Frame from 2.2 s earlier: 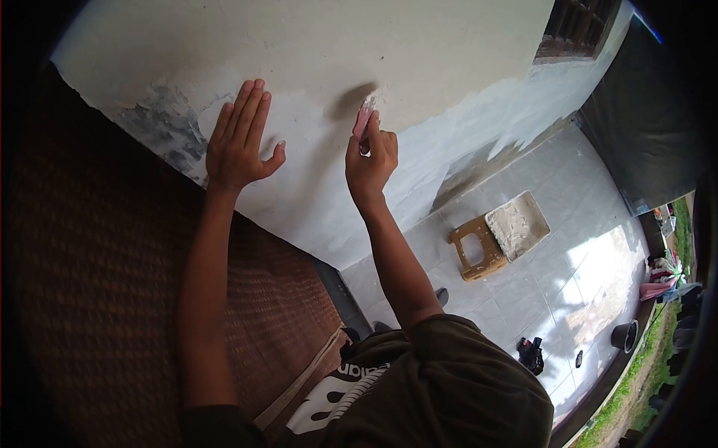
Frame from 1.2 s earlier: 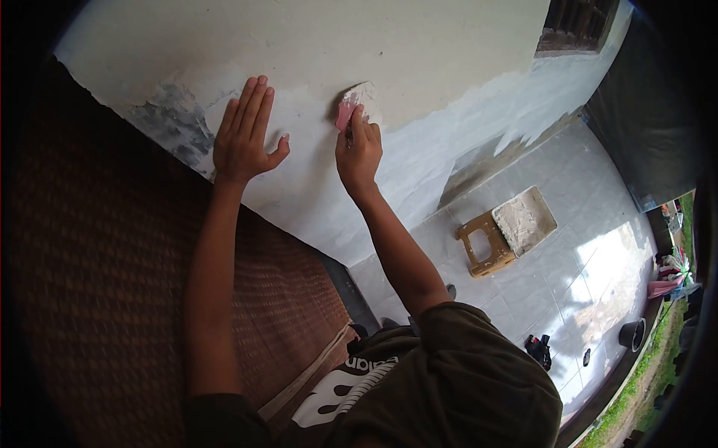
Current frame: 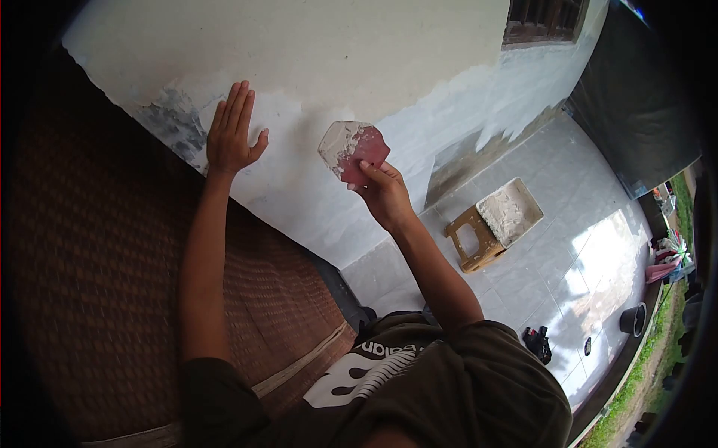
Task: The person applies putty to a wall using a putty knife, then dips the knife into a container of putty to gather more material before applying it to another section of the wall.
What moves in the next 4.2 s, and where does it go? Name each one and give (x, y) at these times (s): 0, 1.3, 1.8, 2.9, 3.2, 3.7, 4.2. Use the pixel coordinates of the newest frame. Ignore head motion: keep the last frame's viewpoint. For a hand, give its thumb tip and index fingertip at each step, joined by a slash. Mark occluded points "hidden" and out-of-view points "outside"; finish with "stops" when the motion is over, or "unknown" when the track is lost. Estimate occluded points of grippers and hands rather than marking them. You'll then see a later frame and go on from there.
pink plastic putty scraper: (352, 151) (532, 192) (516, 220) (501, 224) (496, 228) (500, 215) (481, 196)
left hand: (262, 126)/(252, 89) (509, 184)/(509, 162) (503, 215)/(502, 197) (493, 225)/(490, 211) unknown
right hand: (363, 162)/(353, 158) (534, 197)/(532, 195) (519, 224)/(522, 223) (506, 226)/(506, 223) (500, 229)/(499, 226) (503, 216)/(499, 216) (487, 199)/(479, 191)

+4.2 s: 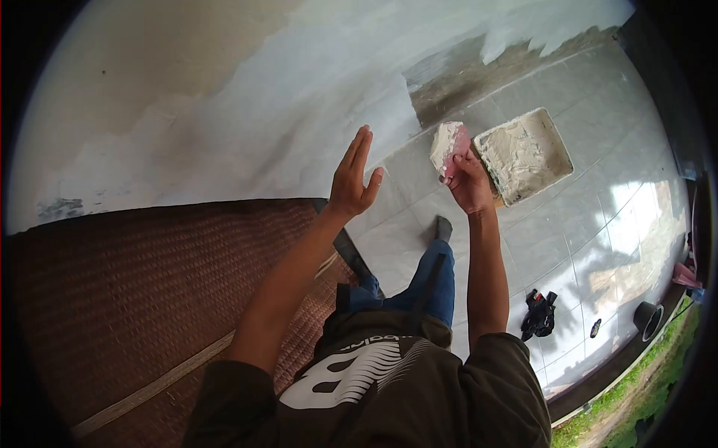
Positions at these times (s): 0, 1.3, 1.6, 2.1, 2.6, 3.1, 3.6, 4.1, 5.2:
pink plastic putty scraper: (450, 150) (157, 130) (179, 124) (152, 134) (182, 174) (172, 113) (195, 154) (175, 155) (172, 116)
left hand: (378, 167)/(368, 132) (124, 158)/(101, 143) (128, 159)/(103, 140) stops
right hand: (457, 157)/(447, 140) (181, 136)/(151, 136) (197, 134)/(175, 127) (174, 141)/(146, 138) (201, 181)/(177, 172) (194, 119)/(166, 113) (215, 161)/(189, 148) (194, 165)/(170, 153) (185, 130)/(166, 117)

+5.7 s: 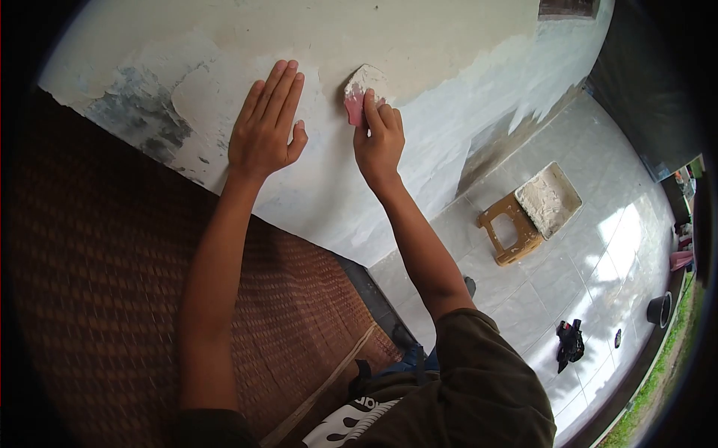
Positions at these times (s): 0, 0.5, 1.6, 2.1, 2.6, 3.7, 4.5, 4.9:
pink plastic putty scraper: (362, 93) (373, 142) (376, 121) (408, 99) (352, 143) (383, 90) (337, 137) (366, 88)
right hand: (364, 120)/(368, 92) (376, 159)/(369, 152) (379, 132)/(374, 132) (405, 122)/(410, 97) (354, 164)/(356, 142) (374, 119)/(380, 97) (336, 158)/(339, 133) (355, 117)/(363, 88)

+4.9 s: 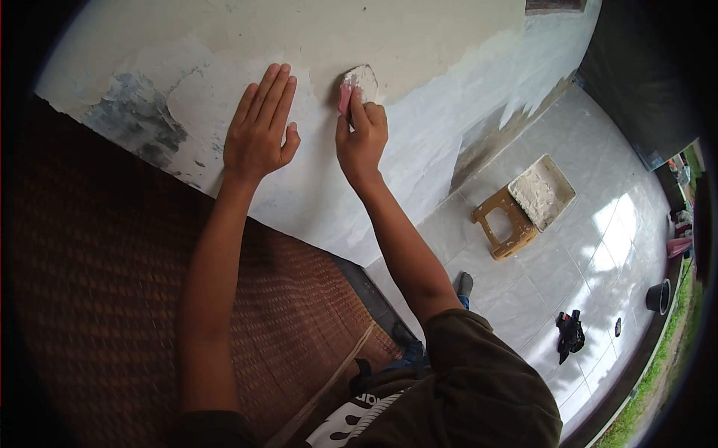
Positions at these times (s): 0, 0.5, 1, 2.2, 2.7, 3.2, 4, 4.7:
pink plastic putty scraper: (357, 88) (363, 114) (301, 155) (309, 129) (320, 90) (339, 82) (314, 156) (522, 195)
left hand: (285, 122)/(290, 77) (280, 123)/(285, 78) (260, 107)/(263, 59) (260, 107)/(266, 59) (257, 107)/(265, 59) (256, 107)/(264, 59) (255, 106)/(263, 57) (441, 136)/(447, 102)
right hand: (347, 117)/(354, 88) (356, 140)/(361, 110) (304, 177)/(305, 148) (303, 156)/(303, 131) (312, 122)/(312, 94) (331, 120)/(331, 91) (317, 180)/(315, 154) (531, 202)/(524, 193)

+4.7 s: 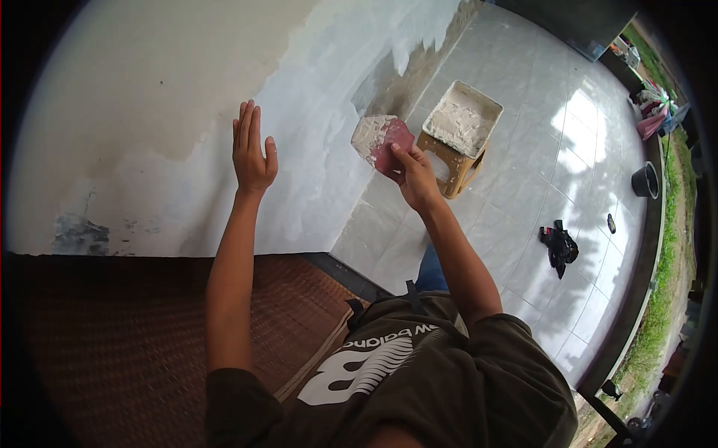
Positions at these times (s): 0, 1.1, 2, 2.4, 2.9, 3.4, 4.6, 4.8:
pink plastic putty scraper: (383, 142) (463, 128) (455, 132) (454, 132) (457, 136) (423, 123) (227, 133) (230, 131)
left hand: (265, 136)/(256, 106) (436, 122)/(430, 112) (430, 136)/(423, 127) (425, 138)/(419, 128) unknown
right hand: (395, 145)/(386, 139) (468, 128)/(467, 127) (459, 131)/(453, 129) (456, 131)/(449, 130) (459, 137)/(454, 137) (429, 120)/(417, 118) (247, 138)/(224, 130) (247, 135)/(227, 128)

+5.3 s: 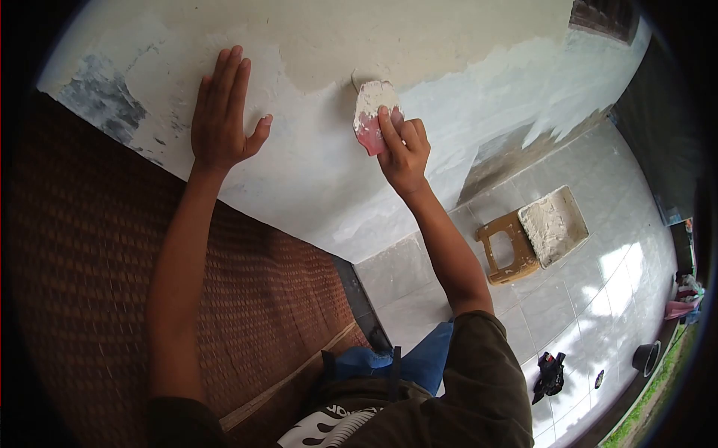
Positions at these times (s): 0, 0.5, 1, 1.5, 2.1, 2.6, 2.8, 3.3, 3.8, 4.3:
pink plastic putty scraper: (377, 115) (333, 153) (385, 86) (351, 120) (326, 150) (358, 105) (349, 104) (356, 102) (315, 164) (321, 127)
right hand: (384, 139)/(376, 111) (343, 173)/(337, 146) (385, 111)/(392, 83) (351, 143)/(357, 109) (323, 172)/(320, 157) (362, 123)/(359, 98) (358, 124)/(353, 98) (343, 132)/(355, 101) (316, 185)/(311, 152) (324, 153)/(321, 121)

